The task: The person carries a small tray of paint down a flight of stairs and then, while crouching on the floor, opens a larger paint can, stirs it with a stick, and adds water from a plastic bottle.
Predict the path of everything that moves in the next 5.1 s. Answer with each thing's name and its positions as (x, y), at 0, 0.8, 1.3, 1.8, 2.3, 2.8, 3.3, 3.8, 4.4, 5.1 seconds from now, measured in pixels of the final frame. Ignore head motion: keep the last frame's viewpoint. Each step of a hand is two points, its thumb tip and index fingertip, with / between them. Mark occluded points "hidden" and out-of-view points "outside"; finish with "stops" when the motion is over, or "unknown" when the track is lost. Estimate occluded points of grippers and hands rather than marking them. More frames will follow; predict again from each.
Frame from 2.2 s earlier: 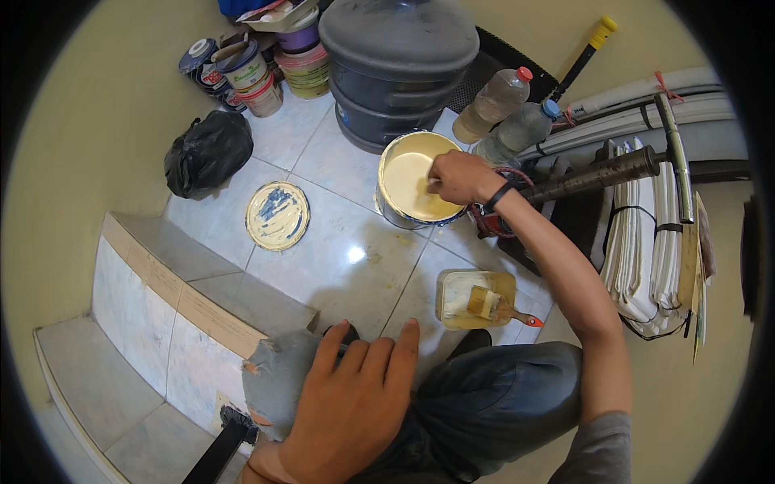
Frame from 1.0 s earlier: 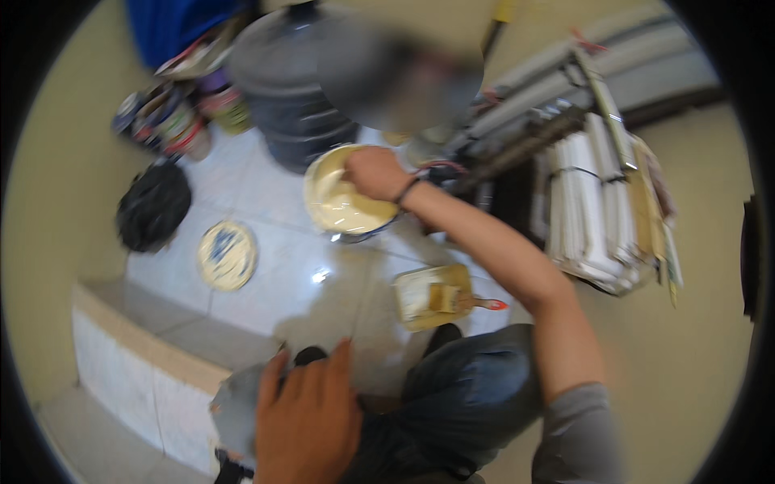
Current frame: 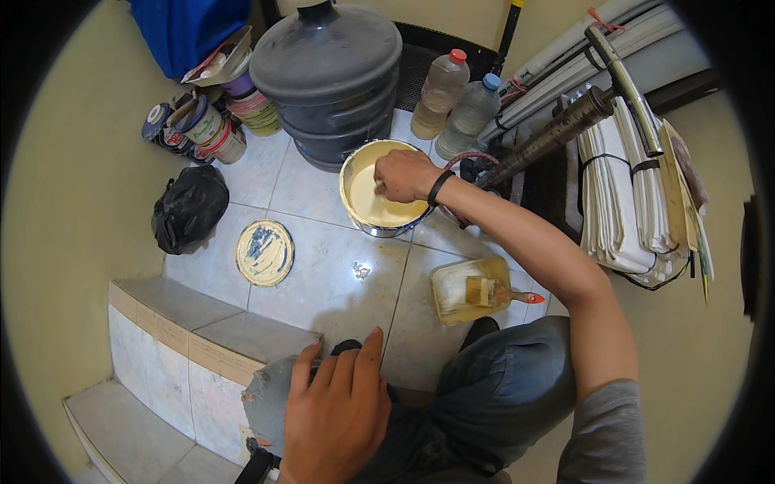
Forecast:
paint-covered wooden stirring stick: (378, 190) (375, 158) (369, 171) (406, 178) (424, 192) (420, 198) (416, 182) (416, 184) (435, 170) (447, 168)
right hand: (385, 192)/(387, 185) (379, 157)/(383, 155) (378, 173)/(379, 171) (411, 177)/(419, 175) (452, 199)/(453, 199) (448, 201)/(450, 201) (445, 190)/(448, 191) (444, 189)/(447, 190) (486, 172)/(494, 187) (505, 168)/(505, 188)

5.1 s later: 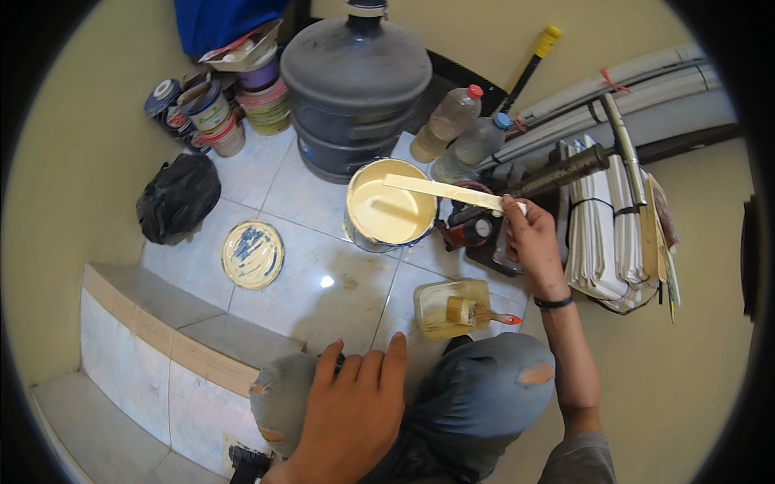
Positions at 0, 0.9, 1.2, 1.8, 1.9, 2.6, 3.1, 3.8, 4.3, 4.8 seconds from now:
paint-covered wooden stirring stick: (451, 192) (677, 251) (671, 244) (668, 246) (668, 247) (659, 247) (659, 247) (659, 247) (659, 247) hidden
open blue can of cream paint: (390, 206) (390, 206) (390, 206) (390, 206) (390, 206) (390, 206) (382, 204) (364, 221) (355, 249) (400, 319)
left hand: (399, 390)/(405, 339) (390, 372)/(395, 329) (396, 368)/(402, 324) (396, 366)/(408, 322) (399, 368)/(411, 324) (264, 231)/(264, 217) (275, 194)/(302, 216) (237, 262)/(281, 249) (254, 287)/(293, 269) (381, 307)/(381, 295)
right hand: (505, 199)/(503, 216) (694, 295)/(683, 295) (687, 281)/(679, 283) (679, 284)/(676, 285) (675, 285)/(675, 283) (494, 292)/(495, 286) (429, 184)/(427, 191) (402, 167)/(401, 179) (444, 175)/(440, 181) (567, 219)/(552, 226)

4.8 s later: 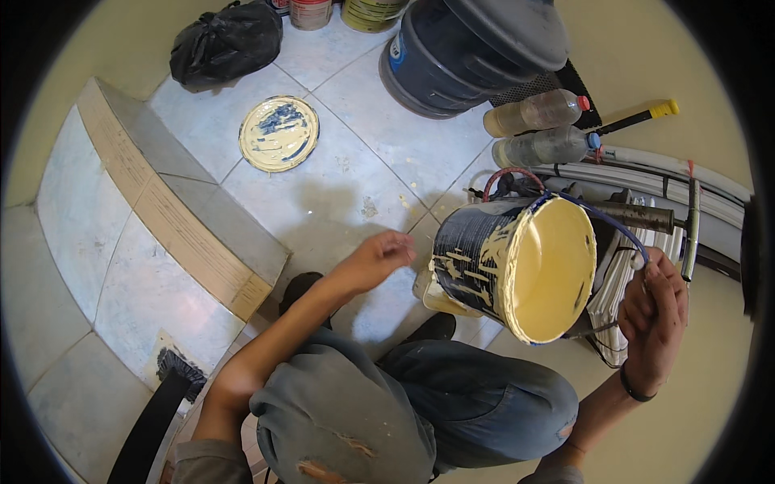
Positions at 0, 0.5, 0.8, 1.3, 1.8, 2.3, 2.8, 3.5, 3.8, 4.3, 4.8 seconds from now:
open blue can of cream paint: (513, 266) (512, 242) (495, 235) (502, 234) (496, 234) (501, 229) (510, 234) (498, 243) (507, 247) (522, 237) (521, 244)
left hand: (407, 250)/(409, 238) (426, 240)/(427, 236) (412, 227)/(409, 225) (419, 230)/(415, 228) (401, 229)/(404, 226) (414, 232)/(410, 214) (421, 234)/(421, 228) (416, 226)/(415, 214) (415, 266)/(418, 252) (378, 245)/(384, 239) (349, 259)/(350, 251)
right hand: (655, 260)/(639, 259) (678, 258)/(664, 260) (666, 245)/(652, 249) (668, 241)/(653, 240) (679, 253)/(659, 232) (675, 247)/(654, 237) (668, 250)/(649, 249) (651, 256)/(634, 262) (657, 262)/(641, 266) (664, 260)/(650, 262) (652, 264)/(634, 259)

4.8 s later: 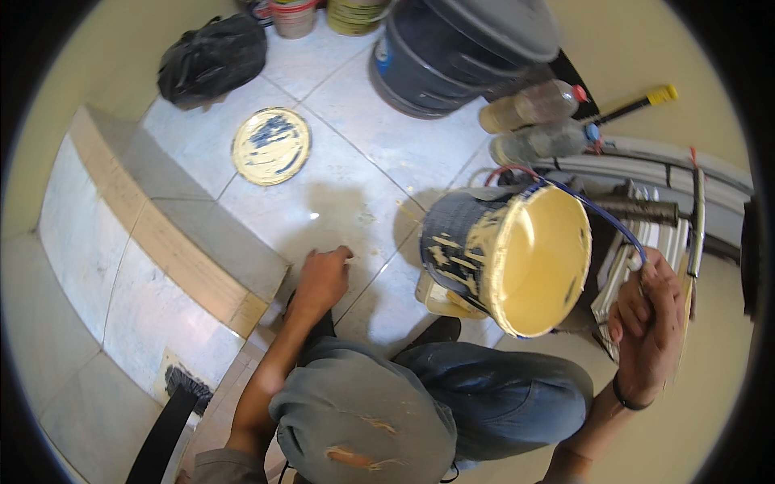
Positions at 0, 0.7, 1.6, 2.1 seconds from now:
open blue can of cream paint: (505, 255) (487, 267) (403, 276) (411, 291)
left hand: (345, 267)/(346, 259) (408, 191)/(428, 228) (317, 173)/(317, 207) (334, 191)/(323, 220)
right hand: (655, 261)/(635, 256) (603, 330)/(609, 326) (522, 333)/(521, 317) (523, 343)/(520, 330)

